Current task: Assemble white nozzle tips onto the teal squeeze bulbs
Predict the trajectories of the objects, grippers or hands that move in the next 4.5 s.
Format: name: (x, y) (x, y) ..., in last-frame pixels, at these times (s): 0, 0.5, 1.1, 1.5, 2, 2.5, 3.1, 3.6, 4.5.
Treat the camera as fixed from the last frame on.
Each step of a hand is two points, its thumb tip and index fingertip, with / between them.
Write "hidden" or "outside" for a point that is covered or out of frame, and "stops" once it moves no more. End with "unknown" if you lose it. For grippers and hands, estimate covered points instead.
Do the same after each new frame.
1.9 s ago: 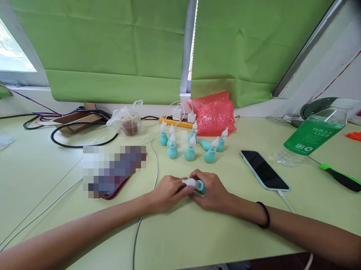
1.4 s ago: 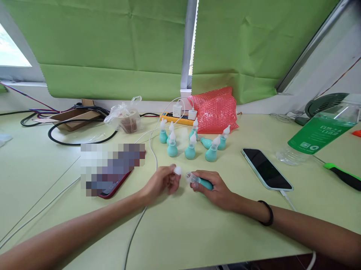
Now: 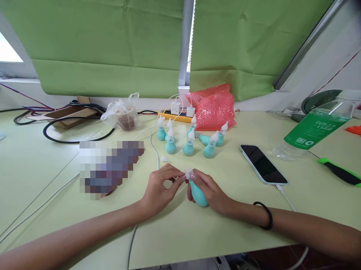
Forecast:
teal squeeze bulb: (198, 195) (197, 197) (197, 196) (198, 195) (198, 197) (197, 198) (199, 181) (198, 205) (191, 164)
clear plastic collar: (189, 175) (191, 176) (189, 176) (190, 175) (190, 177) (189, 178) (183, 178) (186, 207) (164, 165)
left hand: (185, 178)/(190, 181) (186, 178)/(189, 182) (184, 181)/(186, 186) (186, 182)/(191, 184) (187, 183)/(185, 186) (185, 184)/(181, 195) (176, 169)/(174, 175) (193, 184)/(176, 206) (170, 166)/(171, 158)
right hand: (193, 173)/(189, 186) (192, 177)/(192, 190) (192, 175)/(190, 188) (193, 172)/(190, 185) (191, 177)/(191, 189) (192, 177)/(192, 189) (185, 182)/(193, 186) (186, 220)/(187, 214) (192, 167)/(191, 154)

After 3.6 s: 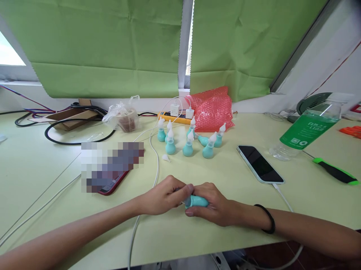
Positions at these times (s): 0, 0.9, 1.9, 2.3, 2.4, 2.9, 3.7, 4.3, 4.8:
teal squeeze bulb: (198, 202) (191, 163) stops
teal squeeze bulb: (208, 151) (208, 151) (207, 151) (213, 152) (222, 154) (204, 193) (201, 183) (199, 192) (199, 196)
clear plastic collar: (187, 201) (165, 164) (167, 167) (167, 167) (167, 167) (167, 167) hidden hidden hidden
white nozzle tip: (214, 137) (214, 137) (209, 137) (210, 143) (221, 139) (182, 184) (178, 169) (175, 168) (173, 168)
clear plastic collar: (211, 143) (211, 143) (208, 144) (212, 147) (221, 146) (192, 188) (188, 173) (189, 174) (191, 176)
left hand: (193, 182)/(177, 202) (170, 165)/(171, 158) (176, 166)/(173, 158) (175, 168)/(174, 159) (177, 166)/(174, 161) (190, 187)/(178, 195) (177, 173)/(181, 166) (189, 180)/(188, 182) (187, 182)/(188, 186)
right hand: (186, 216)/(187, 211) (192, 166)/(191, 154) (207, 149)/(213, 149) (210, 150)/(217, 153) (212, 154)/(223, 156) (193, 195)/(191, 187) (194, 175)/(187, 175) (197, 175)/(191, 175) (197, 176)/(191, 177)

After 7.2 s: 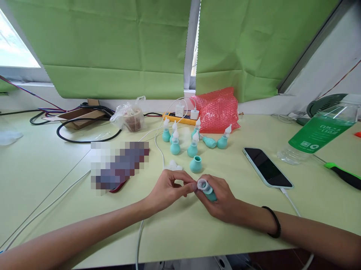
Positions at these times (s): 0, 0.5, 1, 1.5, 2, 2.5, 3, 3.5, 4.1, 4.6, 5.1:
teal squeeze bulb: (210, 194) (207, 188) (207, 192) (207, 202) (205, 200) (203, 190) (204, 188) (206, 186) (206, 187) (205, 199) (214, 195)
clear plastic collar: (202, 184) (201, 188) (202, 196) (206, 210) (204, 207) (198, 193) (198, 189) (199, 188) (197, 180) (188, 195) (193, 195)
left hand: (200, 187)/(202, 189) (198, 184)/(202, 184) (201, 191)/(201, 195) (200, 204)/(201, 202) (200, 203)/(197, 204) (193, 191)/(193, 193) (197, 191)/(194, 183) (194, 187)/(180, 181) (179, 173)/(188, 174) (199, 198)/(184, 205) (198, 187)/(187, 203)
right hand: (198, 191)/(198, 192) (203, 185)/(199, 181) (203, 185)/(194, 180) (199, 194)/(193, 190) (200, 193)/(194, 191) (203, 185)/(193, 182) (204, 185)/(192, 177) (204, 181)/(194, 176) (202, 188)/(197, 179) (193, 206)/(195, 200) (205, 200)/(201, 188)

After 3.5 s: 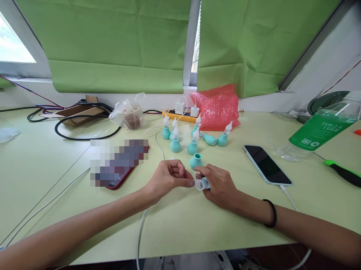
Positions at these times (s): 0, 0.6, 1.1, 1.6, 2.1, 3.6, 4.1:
teal squeeze bulb: (206, 183) (206, 184) (205, 196) (215, 192) (209, 154) (207, 158) (207, 158)
teal squeeze bulb: (223, 140) (223, 140) (223, 140) (223, 140) (223, 140) (217, 137) (230, 134)
clear plastic collar: (200, 184) (197, 177) (189, 191) (194, 192) (189, 174) (187, 177) (187, 177)
white nozzle tip: (229, 127) (229, 127) (229, 127) (229, 127) (229, 127) (209, 129) (217, 126)
clear plastic collar: (227, 133) (227, 133) (227, 133) (227, 133) (227, 133) (213, 132) (223, 129)
left hand: (194, 184)/(180, 178) (180, 170)/(188, 171) (199, 195)/(184, 201) (198, 184)/(187, 199) (185, 178)/(192, 169) (185, 182)/(189, 172) (186, 182)/(191, 170)
right hand: (205, 178)/(194, 173) (202, 185)/(198, 176) (193, 203)/(195, 196) (206, 196)/(201, 185) (208, 149)/(205, 147) (217, 140)/(219, 137) (223, 137)/(226, 130)

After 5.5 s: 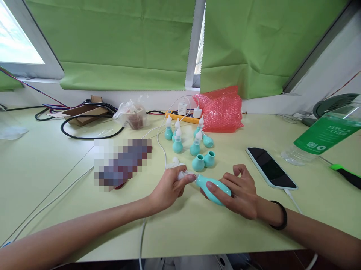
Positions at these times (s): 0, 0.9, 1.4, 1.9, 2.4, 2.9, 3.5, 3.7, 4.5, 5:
teal squeeze bulb: (215, 191) (212, 181) (201, 198) (212, 192) (212, 193) (212, 192) (212, 195) (212, 197) (210, 202) (214, 202)
clear plastic collar: (193, 179) (195, 173) (201, 178) (198, 184) (200, 184) (199, 185) (200, 191) (200, 193) (200, 202) (202, 200)
left hand: (196, 174)/(186, 185) (189, 179)/(195, 171) (193, 185)/(202, 179) (198, 180)/(199, 186) (197, 185)/(199, 190) (197, 184)/(197, 187) (197, 185)/(199, 187) (197, 185)/(198, 191) (196, 198)/(197, 198) (198, 200)/(197, 200)
right hand: (207, 187)/(204, 187) (201, 182)/(207, 184) (201, 188)/(199, 174) (200, 192)/(198, 180) (201, 192)/(197, 177) (201, 191)/(197, 178) (201, 195)/(196, 184) (200, 196)/(196, 185) (201, 205)/(197, 194) (202, 204)/(194, 191)

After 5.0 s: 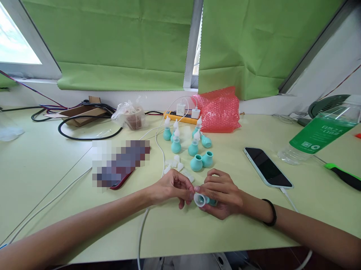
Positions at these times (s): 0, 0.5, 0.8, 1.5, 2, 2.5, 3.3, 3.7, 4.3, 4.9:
teal squeeze bulb: (211, 201) (211, 190) (210, 189) (210, 188) (208, 188) (213, 181) (207, 193) (222, 182) (216, 151) (217, 154)
clear plastic collar: (200, 200) (200, 185) (199, 182) (198, 183) (197, 181) (202, 174) (191, 192) (193, 173) hidden hidden
left hand: (196, 199)/(196, 200) (196, 187)/(197, 190) (195, 181)/(199, 188) (194, 185)/(194, 185) (195, 182)/(194, 184) (181, 165)/(184, 167) (202, 193)/(190, 200) (193, 166)/(187, 183) (191, 183)/(194, 168) (192, 183)/(194, 168)
right hand: (200, 203)/(192, 191) (199, 193)/(196, 179) (199, 189)/(195, 174) (198, 190)/(193, 176) (198, 189)/(193, 174) (202, 178)/(199, 166) (196, 200)/(197, 195) (210, 187)/(210, 180) (212, 145)/(212, 146) (208, 136)/(206, 138)

